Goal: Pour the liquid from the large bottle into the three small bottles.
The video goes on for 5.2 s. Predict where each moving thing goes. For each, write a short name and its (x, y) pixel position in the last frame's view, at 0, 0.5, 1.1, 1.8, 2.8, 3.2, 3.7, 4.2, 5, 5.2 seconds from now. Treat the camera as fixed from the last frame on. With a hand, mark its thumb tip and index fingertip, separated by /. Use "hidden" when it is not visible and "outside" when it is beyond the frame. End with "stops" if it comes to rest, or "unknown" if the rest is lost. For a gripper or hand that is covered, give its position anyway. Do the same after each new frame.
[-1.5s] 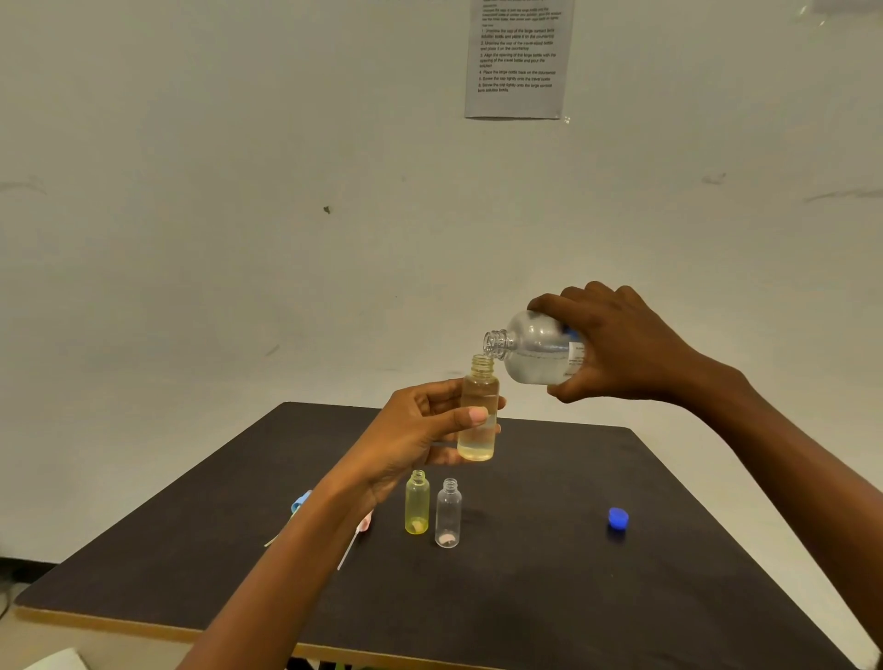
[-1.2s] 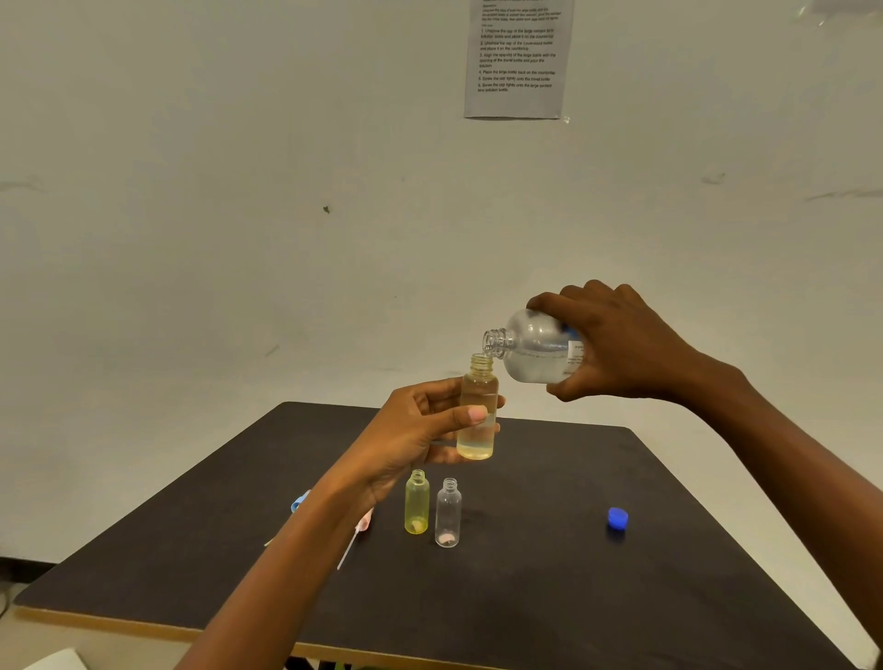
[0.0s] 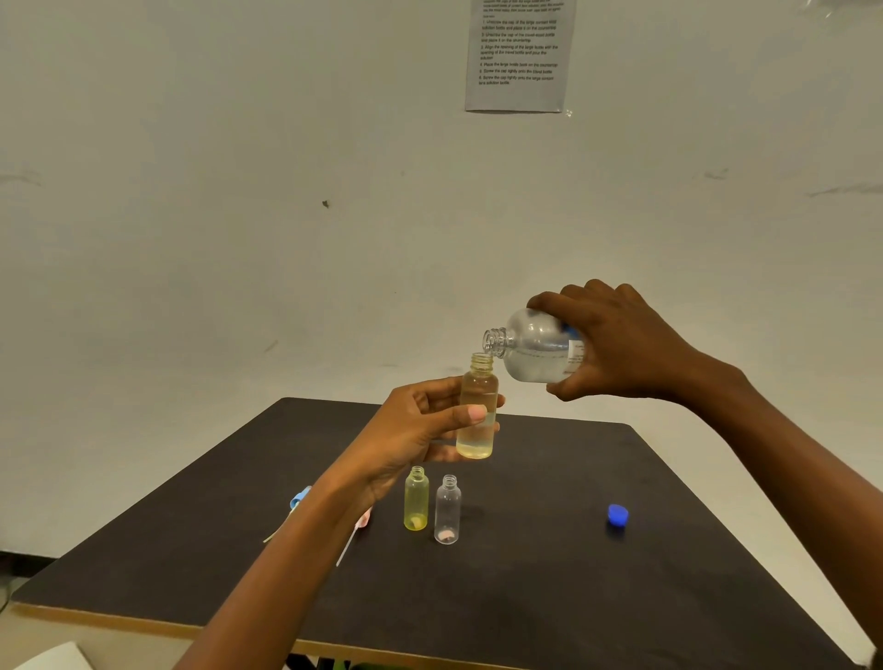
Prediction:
large clear plastic bottle: (545, 345) (546, 345) (546, 352) (568, 456) (569, 512) (569, 512) (569, 511) (569, 511) (580, 394) (580, 387)
small pale amber bottle: (477, 406) (479, 407) (480, 407) (510, 454) (501, 490) (502, 490) (502, 490) (502, 490) hidden hidden
small clear bottle with pink base: (447, 510) (447, 510) (447, 510) (447, 510) (447, 510) (447, 510) (447, 510) (464, 501) (505, 454) (508, 454)
left hand: (483, 407)/(493, 380) (484, 407)/(494, 380) (488, 407)/(497, 379) (519, 457)/(517, 431) (512, 496)/(499, 474) (525, 524)/(489, 476) (462, 501)/(441, 472) (475, 498)/(456, 475) (515, 457)/(501, 401) (517, 459)/(506, 402)
right hand: (547, 389)/(529, 315) (551, 389)/(531, 315) (549, 394)/(535, 319) (538, 463)/(554, 418) (536, 509)/(571, 476) (539, 510)/(573, 480) (539, 510)/(576, 477) (537, 505)/(574, 476) (548, 431)/(583, 357) (554, 426)/(587, 344)

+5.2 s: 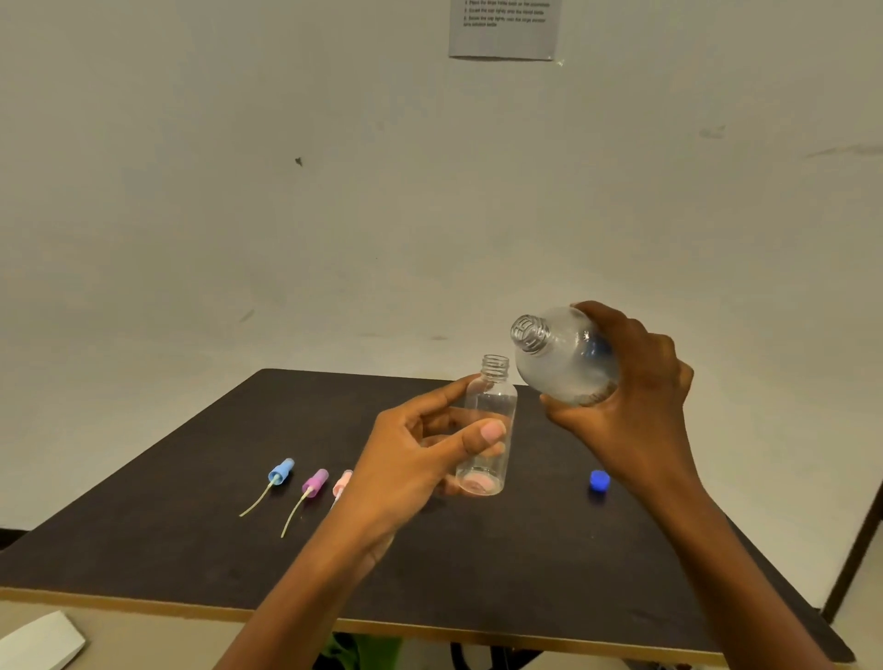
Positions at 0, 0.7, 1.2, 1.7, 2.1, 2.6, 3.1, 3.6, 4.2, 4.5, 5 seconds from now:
large clear plastic bottle: (566, 355) (563, 346) (560, 341) (557, 342) (554, 342) (555, 337) stops
right hand: (537, 396)/(574, 309) (541, 383)/(562, 295) (547, 378)/(558, 288) (553, 376)/(557, 290) (551, 376)/(552, 287) (555, 375)/(553, 284) (560, 377)/(557, 284) stops

